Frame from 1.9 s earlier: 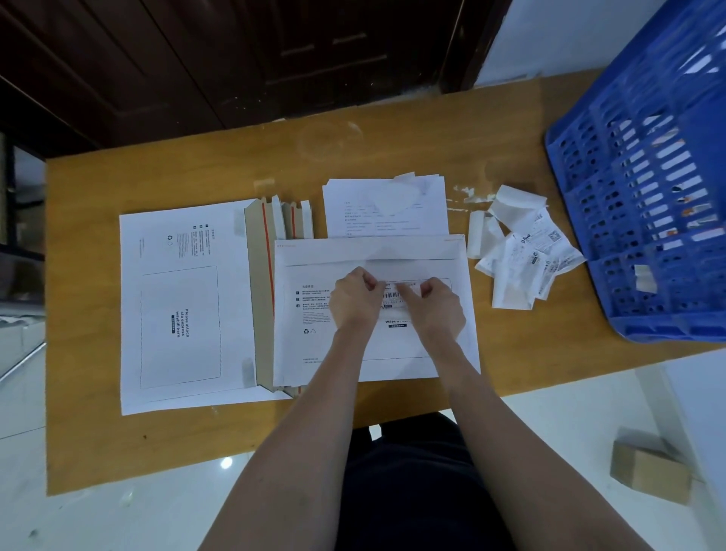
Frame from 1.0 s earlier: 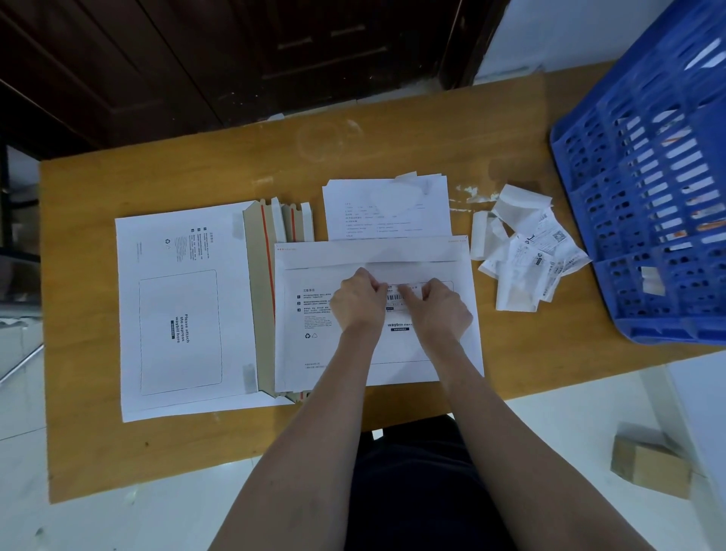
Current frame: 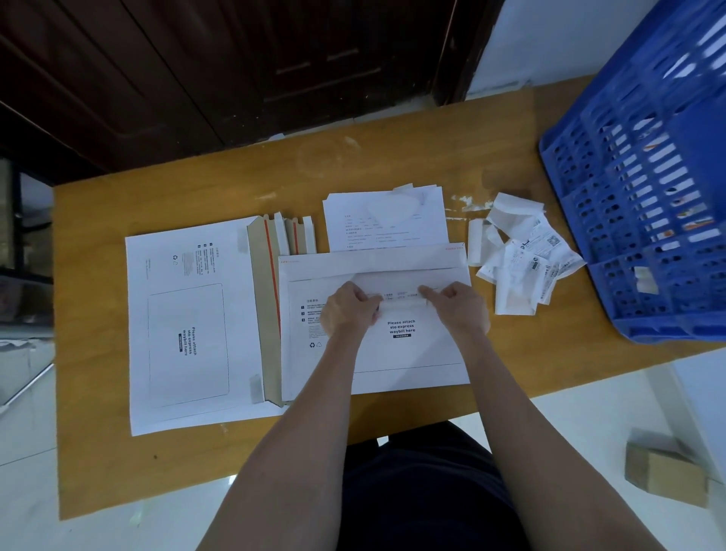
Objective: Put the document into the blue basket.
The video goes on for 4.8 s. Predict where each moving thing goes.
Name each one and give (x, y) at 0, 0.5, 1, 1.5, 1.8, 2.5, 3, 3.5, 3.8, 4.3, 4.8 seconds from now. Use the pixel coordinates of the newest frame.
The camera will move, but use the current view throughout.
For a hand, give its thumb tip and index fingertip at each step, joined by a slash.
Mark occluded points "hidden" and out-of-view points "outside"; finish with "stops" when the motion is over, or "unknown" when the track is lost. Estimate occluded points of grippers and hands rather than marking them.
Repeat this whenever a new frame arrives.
white shipping label with barcode: (399, 299) (400, 307) (402, 314) (401, 320) (403, 323) (404, 330) (405, 331) (405, 333) (406, 334) (406, 334) (415, 339)
left hand: (377, 289)/(364, 299) (389, 331)/(369, 306) (393, 318)/(372, 311) (399, 358)/(377, 314) (404, 365)/(379, 317) (401, 374)/(355, 323) (400, 371)/(355, 321) (398, 371)/(357, 325) (368, 334)/(356, 324) (321, 339)/(308, 319) (474, 266)/(442, 263)
right hand: (423, 286)/(440, 303) (416, 321)/(430, 309) (415, 347)/(431, 318) (402, 326)/(431, 316) (412, 351)/(439, 327) (416, 367)/(442, 329) (428, 346)/(442, 336) (428, 373)/(443, 336) (430, 343)/(447, 326) (441, 334)/(496, 311) (470, 299)/(479, 301)

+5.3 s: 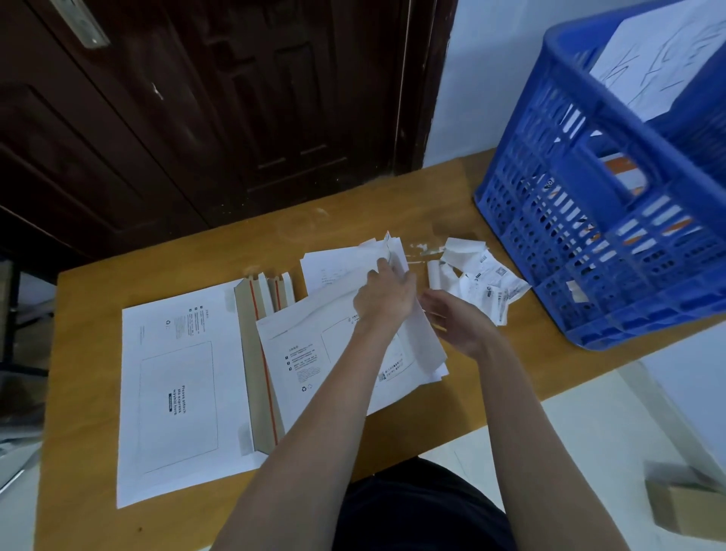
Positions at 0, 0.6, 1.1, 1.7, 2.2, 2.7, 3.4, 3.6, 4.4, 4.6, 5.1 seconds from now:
white shipping label with barcode: (386, 356) (358, 309) hidden hidden hidden hidden hidden hidden hidden hidden hidden
white and orange express envelope with label: (352, 339) (352, 294) (318, 269) (337, 285) (430, 195) (637, 133) outside outside (643, 192) (629, 200) (620, 204)
left hand: (406, 270)/(386, 269) (359, 191)/(343, 178) (261, 189)/(278, 182) (267, 271)/(243, 270) (342, 167)/(314, 159) (525, 77)/(488, 56) outside outside/(710, 70) (596, 205)/(569, 198) (579, 214)/(558, 212) (560, 215)/(542, 220)
right hand: (421, 294)/(412, 301) (387, 290)/(384, 302) (369, 293)/(366, 322) (416, 258)/(438, 268) (547, 160)/(572, 183) outside outside outside (692, 168)/(712, 158) (676, 174)/(703, 163) (672, 185)/(679, 193)

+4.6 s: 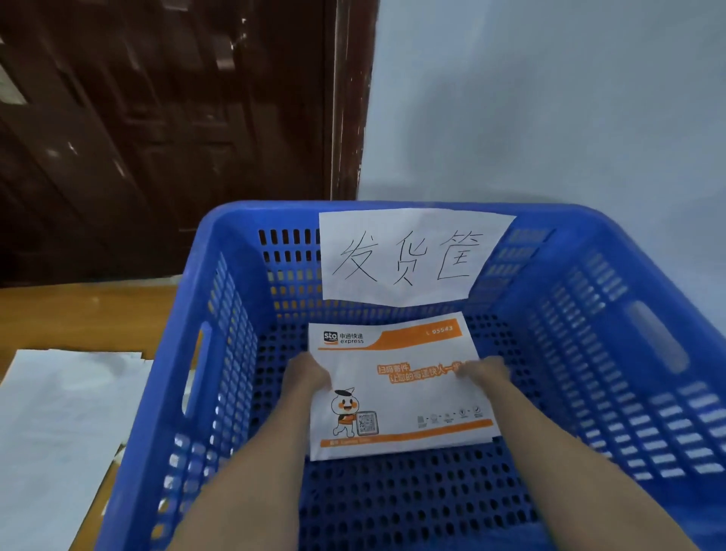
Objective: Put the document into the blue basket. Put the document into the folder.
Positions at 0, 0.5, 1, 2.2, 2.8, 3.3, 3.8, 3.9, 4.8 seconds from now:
white and orange express envelope with label: (399, 384) (394, 385) (406, 401) hidden hidden hidden hidden hidden hidden
left hand: (327, 386)/(316, 376) (311, 380)/(302, 378) (345, 355)/(322, 383) outside outside outside outside outside outside
right hand: (455, 369)/(497, 364) (455, 380)/(468, 390) (428, 315)/(432, 329) outside outside outside outside outside outside

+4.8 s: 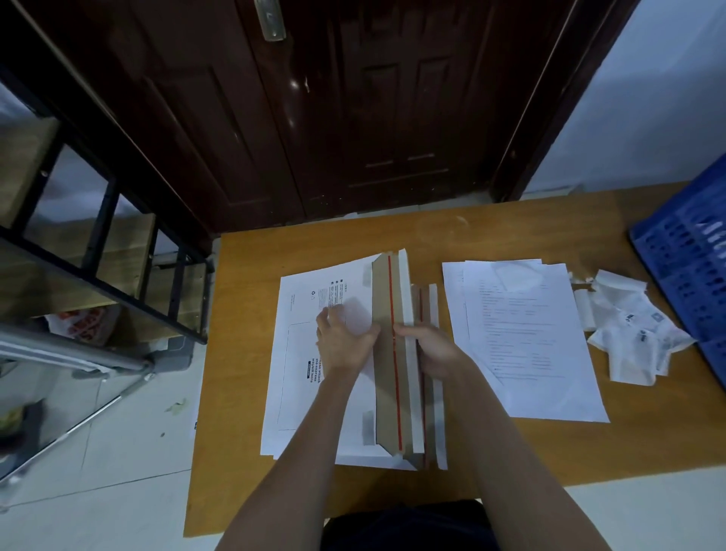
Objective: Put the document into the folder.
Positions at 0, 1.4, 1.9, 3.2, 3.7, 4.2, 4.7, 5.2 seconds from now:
white express envelope with open brown flap: (345, 357) (356, 352) (355, 345) (366, 328) (364, 320) (372, 322) (384, 328) (384, 332)
left hand: (378, 320)/(340, 304) (390, 328)/(368, 269) (387, 317)/(363, 266) (389, 287)/(397, 265) (379, 282)/(389, 258) (380, 284)/(389, 258) (397, 288)/(406, 264) (394, 290)/(404, 266)
right hand: (393, 327)/(381, 328) (405, 321)/(396, 313) (409, 309)/(406, 296) unknown

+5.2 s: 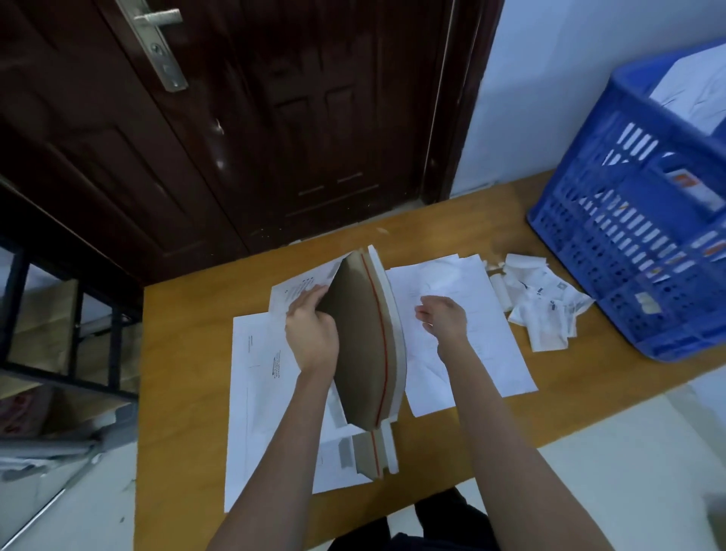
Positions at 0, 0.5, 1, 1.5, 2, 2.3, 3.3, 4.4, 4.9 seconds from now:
white express envelope with open brown flap: (319, 352) (320, 357) (319, 361) (324, 360) (344, 347) (346, 351) (354, 348) stops
printed paper document: (463, 332) (463, 332) (450, 331) (464, 311) (499, 326) (511, 330) (434, 324) (435, 340) (438, 333)
left hand: (316, 310)/(322, 285) (323, 315)/(326, 293) (327, 320)/(329, 297) (336, 320)/(336, 298) (350, 306)/(351, 283) (358, 314)/(360, 292) (373, 311)/(379, 292) (373, 312)/(380, 290) (374, 310)/(381, 283)
right hand: (425, 303)/(420, 307) (460, 351)/(512, 330) (494, 346)/(505, 336) (510, 319)/(516, 311) (549, 329)/(558, 324) (566, 334)/(569, 332) (472, 324)/(505, 309) (396, 394)/(388, 383) (397, 369)/(387, 335)

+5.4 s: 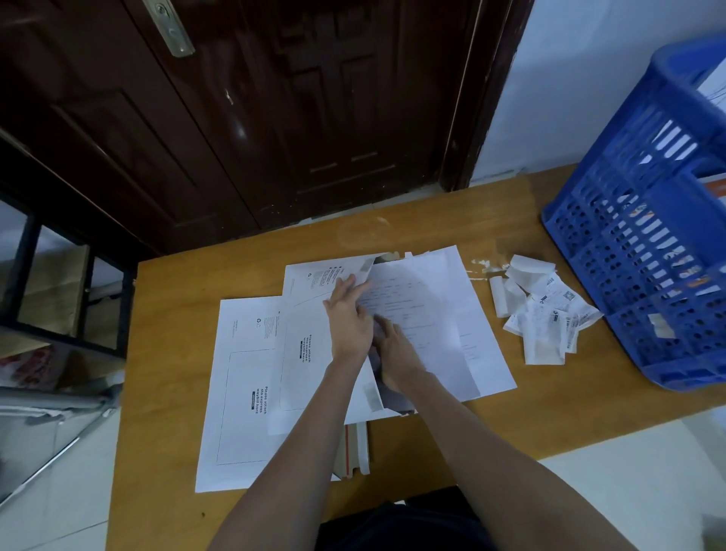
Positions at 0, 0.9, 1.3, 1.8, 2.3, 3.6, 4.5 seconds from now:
white express envelope with open brown flap: (336, 344) (330, 341) (330, 340) (321, 341) (323, 338) (331, 341) (378, 359)
printed paper document: (413, 331) (395, 327) (384, 328) (371, 326) (365, 325) hidden hidden
left hand: (360, 309)/(365, 280) (354, 305)/(363, 278) (353, 304)/(361, 275) (341, 305)/(348, 277) (344, 304)/(347, 275) (360, 303)/(361, 281) (368, 323)/(362, 298)
right hand: (372, 352)/(361, 329) (360, 349)/(357, 310) (364, 355)/(353, 321) (369, 363)/(341, 336) (358, 349)/(349, 308) (392, 309)/(403, 295) (379, 274)/(349, 266)

